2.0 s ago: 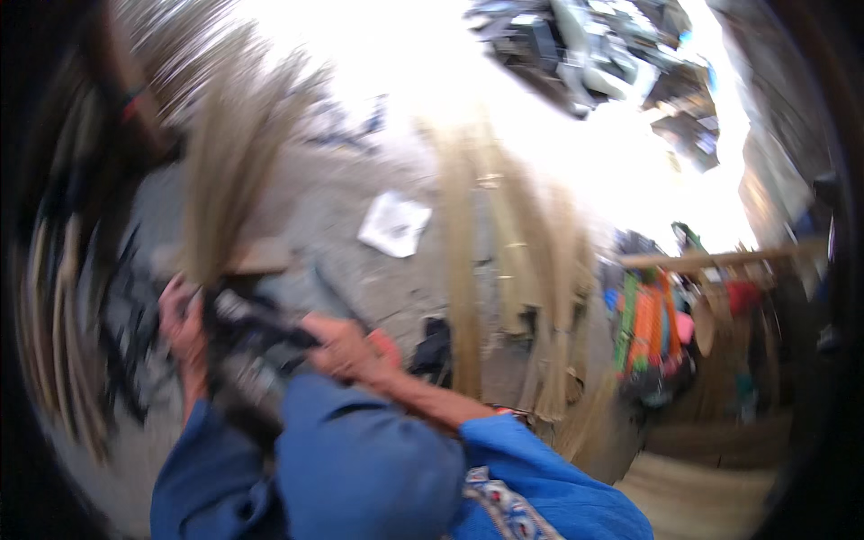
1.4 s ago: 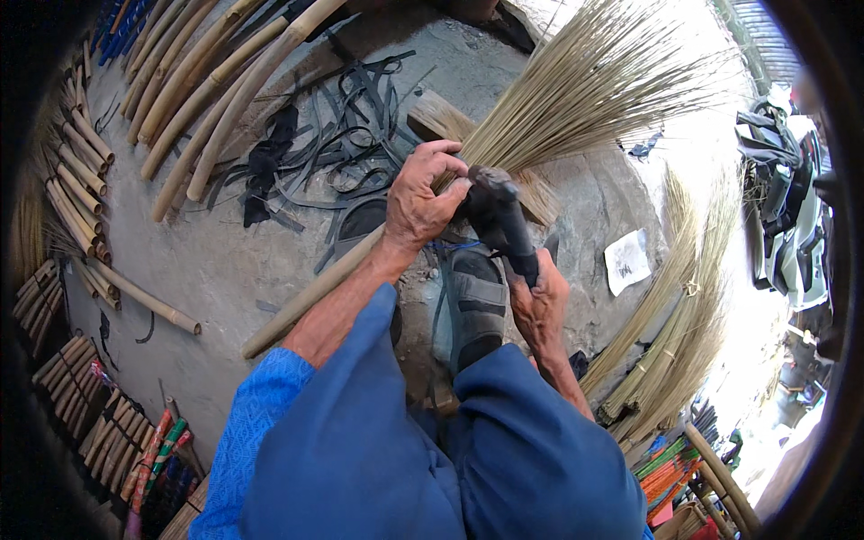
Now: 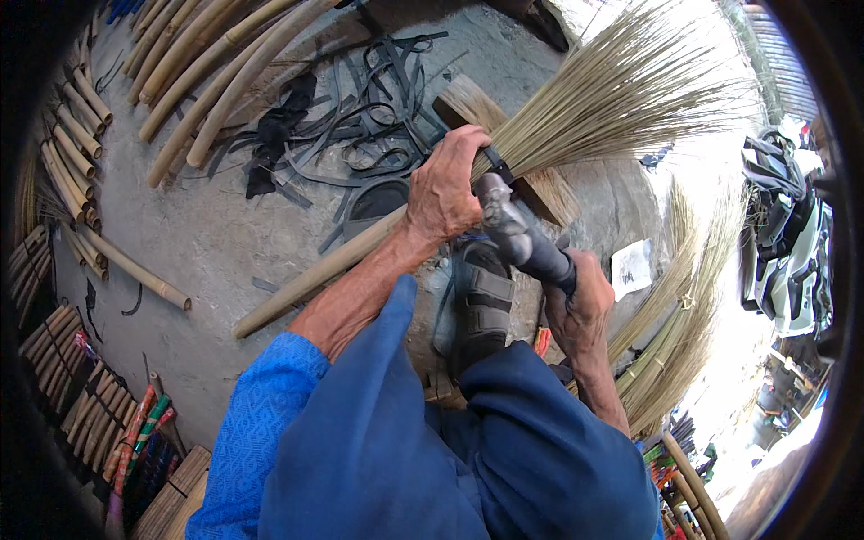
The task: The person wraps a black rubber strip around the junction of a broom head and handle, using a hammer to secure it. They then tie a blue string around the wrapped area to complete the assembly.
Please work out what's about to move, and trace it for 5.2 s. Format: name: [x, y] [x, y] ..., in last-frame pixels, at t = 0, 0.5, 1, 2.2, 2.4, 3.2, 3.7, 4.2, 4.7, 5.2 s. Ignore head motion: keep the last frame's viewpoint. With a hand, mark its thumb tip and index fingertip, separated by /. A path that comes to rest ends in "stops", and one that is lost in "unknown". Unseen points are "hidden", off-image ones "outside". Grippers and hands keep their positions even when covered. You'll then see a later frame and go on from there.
straw broom with bamboo handle: [513, 148] [508, 147] [506, 145] [497, 163] [499, 157] [490, 155] [488, 156] [468, 112] [501, 163] [496, 154]
wide black rubber strip: [499, 173] [499, 229] [500, 212] [477, 222] [480, 216] [493, 237] [492, 216] [436, 153] [473, 197] [474, 196]
hammer with black-wrapped handle: [529, 246] [539, 215] [529, 219] hidden hidden [544, 302] hidden hidden hidden hidden
left hand: [502, 187]/[486, 137] [503, 190]/[486, 139] [502, 188]/[482, 138] [469, 205]/[435, 178] [470, 201]/[437, 175] [466, 203]/[432, 174] [465, 203]/[430, 175] [421, 160]/[391, 112] [461, 219]/[440, 173] [423, 196]/[420, 182]
right hand: [548, 269]/[563, 251] [546, 259]/[561, 248] [531, 257]/[543, 246] [472, 235]/[485, 210] [492, 260]/[496, 250] [579, 369]/[590, 354] [517, 208]/[506, 212] [464, 147]/[470, 166] [501, 192]/[495, 216] [515, 201]/[505, 213]

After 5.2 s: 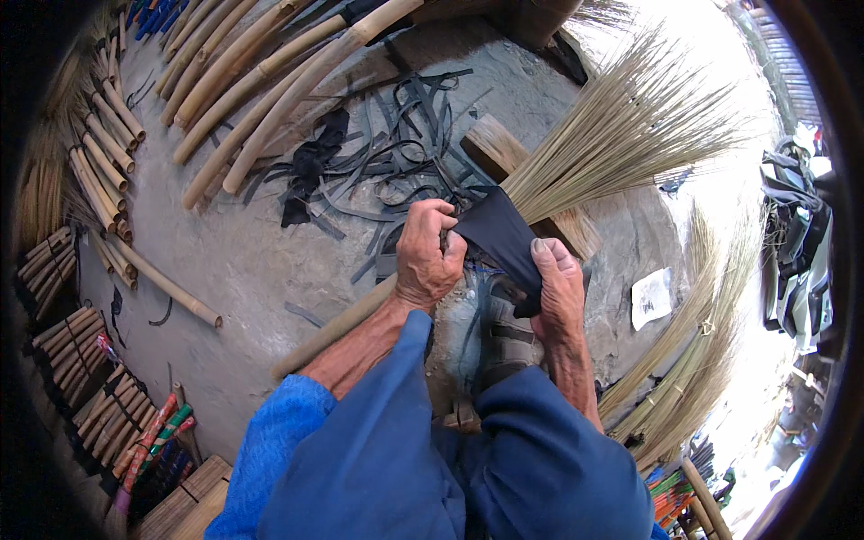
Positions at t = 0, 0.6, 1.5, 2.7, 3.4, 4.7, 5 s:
straw broom with bamboo handle: [520, 193] [501, 167] [516, 182] [515, 190] [520, 184] stops
wide black rubber strip: [499, 234] [472, 202] [489, 224] [497, 229] [497, 222] [506, 229] [500, 219]
left hand: [452, 233]/[449, 220] [452, 219]/[436, 178] [457, 244]/[450, 229] [484, 247]/[461, 203] [490, 188]/[478, 185] [484, 172]/[468, 173] [481, 169]/[469, 174]
right hand: [538, 238]/[529, 249] [500, 204]/[500, 220] [524, 225]/[523, 230] [526, 217]/[522, 236] [511, 209]/[517, 229] [521, 206]/[516, 212] [512, 206]/[507, 224]

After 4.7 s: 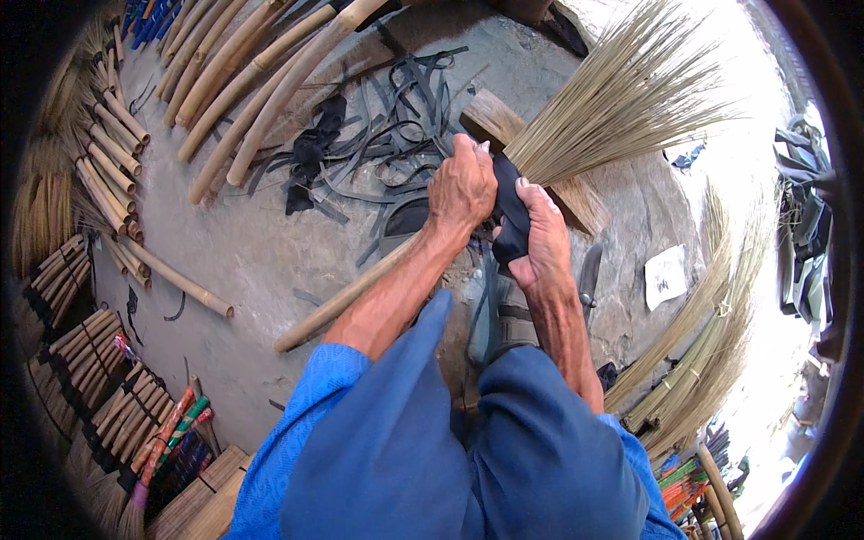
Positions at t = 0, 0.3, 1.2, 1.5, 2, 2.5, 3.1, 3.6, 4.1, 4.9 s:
straw broom with bamboo handle: [520, 158] [520, 156] [522, 160] [522, 161] [520, 156] [517, 160] [542, 153] stops
wide black rubber strip: [509, 205] [502, 195] [498, 181] [497, 184] [488, 195] [486, 192] [517, 175] [528, 172] [527, 170] [523, 180]
left hand: [484, 148]/[468, 151] [481, 146]/[470, 151] [517, 186]/[487, 148] [514, 190]/[486, 153] [502, 188]/[480, 152] [504, 190]/[476, 148] [536, 184]/[508, 141] [542, 183]/[523, 147] [540, 178]/[522, 147] [538, 186]/[525, 153]
right hand: [522, 180]/[517, 187] [514, 181]/[509, 200] [518, 191]/[509, 208] [512, 198]/[502, 213] [639, 273]/[636, 275] [660, 282]/[662, 281] [673, 277]/[676, 277] [675, 277]/[676, 274] [647, 255]/[659, 245] [547, 182]/[555, 185]

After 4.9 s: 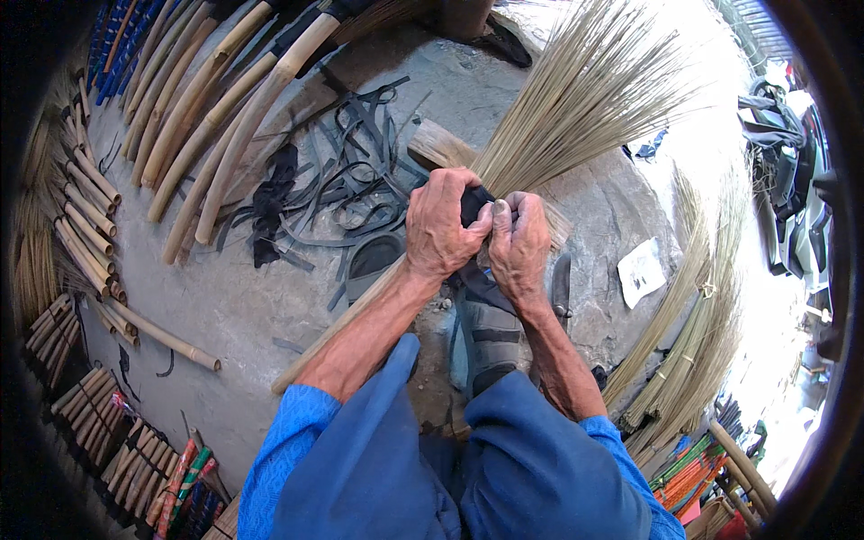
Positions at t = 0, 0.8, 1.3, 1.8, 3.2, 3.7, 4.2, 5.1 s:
hammer with black-wrapped handle: hidden hidden [549, 344] [548, 335] [532, 232] [577, 260] [519, 240] [529, 269]
left hand: [491, 210]/[473, 180] [484, 204]/[479, 190] [484, 202]/[479, 189] [483, 198]/[473, 186] [489, 209]/[458, 171] [494, 215]/[462, 174] [492, 216]/[458, 173] [458, 255]/[435, 196]
right hand: [499, 205]/[508, 206] [497, 241]/[509, 226] [538, 365]/[556, 353] [533, 360]/[548, 356] [542, 268]/[553, 251] [546, 274]/[560, 253] [542, 266]/[548, 253] [477, 226]/[478, 230]

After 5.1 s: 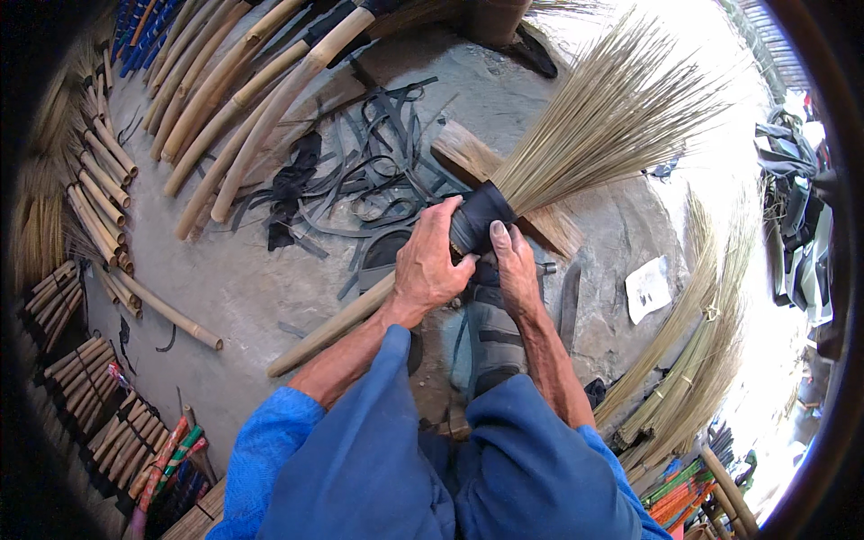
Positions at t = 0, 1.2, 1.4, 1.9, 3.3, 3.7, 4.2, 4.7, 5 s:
straw broom with bamboo handle: [510, 188] [489, 170] [505, 176] [507, 177] [515, 202] [518, 200] [494, 175] stops
wide black rubber strip: [481, 219] [465, 203] [484, 215] [486, 220] [482, 237] [483, 241] [464, 207] [475, 214] [478, 219]
left hand: [472, 255]/[455, 195] [455, 229]/[428, 185] [472, 246]/[448, 197] [450, 234]/[447, 224] [444, 253]/[433, 215] [442, 248]/[429, 221] [454, 242]/[435, 188] [449, 233]/[447, 212] [435, 234]/[436, 222]
right hand: [493, 229]/[493, 233] [488, 202]/[476, 221] [496, 235]/[485, 251] [519, 240]/[520, 249] [497, 250]/[486, 267] [509, 266]/[501, 283] [472, 217]/[482, 243] [487, 238]/[482, 254] [505, 233]/[500, 241]

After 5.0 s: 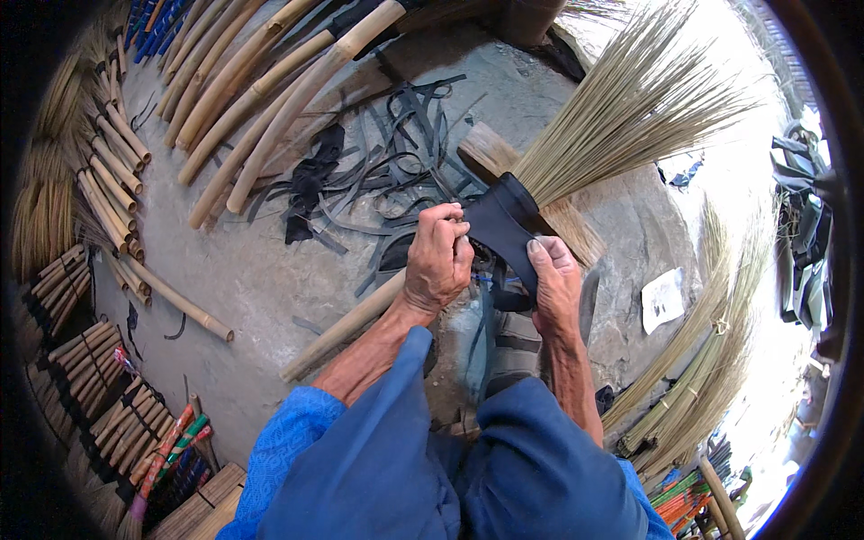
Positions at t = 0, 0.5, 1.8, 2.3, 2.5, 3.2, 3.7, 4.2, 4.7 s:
straw broom with bamboo handle: [527, 181] [524, 186] [541, 203] [538, 197] [540, 197] [537, 198] [522, 178] [536, 189] [546, 203]
wide black rubber strip: [504, 223] [499, 215] [509, 225] [506, 231] [506, 232] [505, 232] [490, 204] [508, 217] [516, 225]
left hand: [459, 236]/[461, 224] [466, 239]/[457, 216] [475, 264]/[463, 242] [474, 255]/[459, 246] [478, 258]/[460, 233] [463, 254]/[465, 247] [462, 240]/[438, 204] [477, 251]/[477, 228] [480, 255]/[479, 240]
right hand: [530, 239]/[524, 247] [501, 219]/[517, 245] [500, 233]/[515, 252] [520, 243]/[509, 259] [517, 259]/[511, 283] [519, 250]/[516, 256] [490, 227]/[492, 245] [499, 252]/[497, 261] [524, 244]/[520, 252]

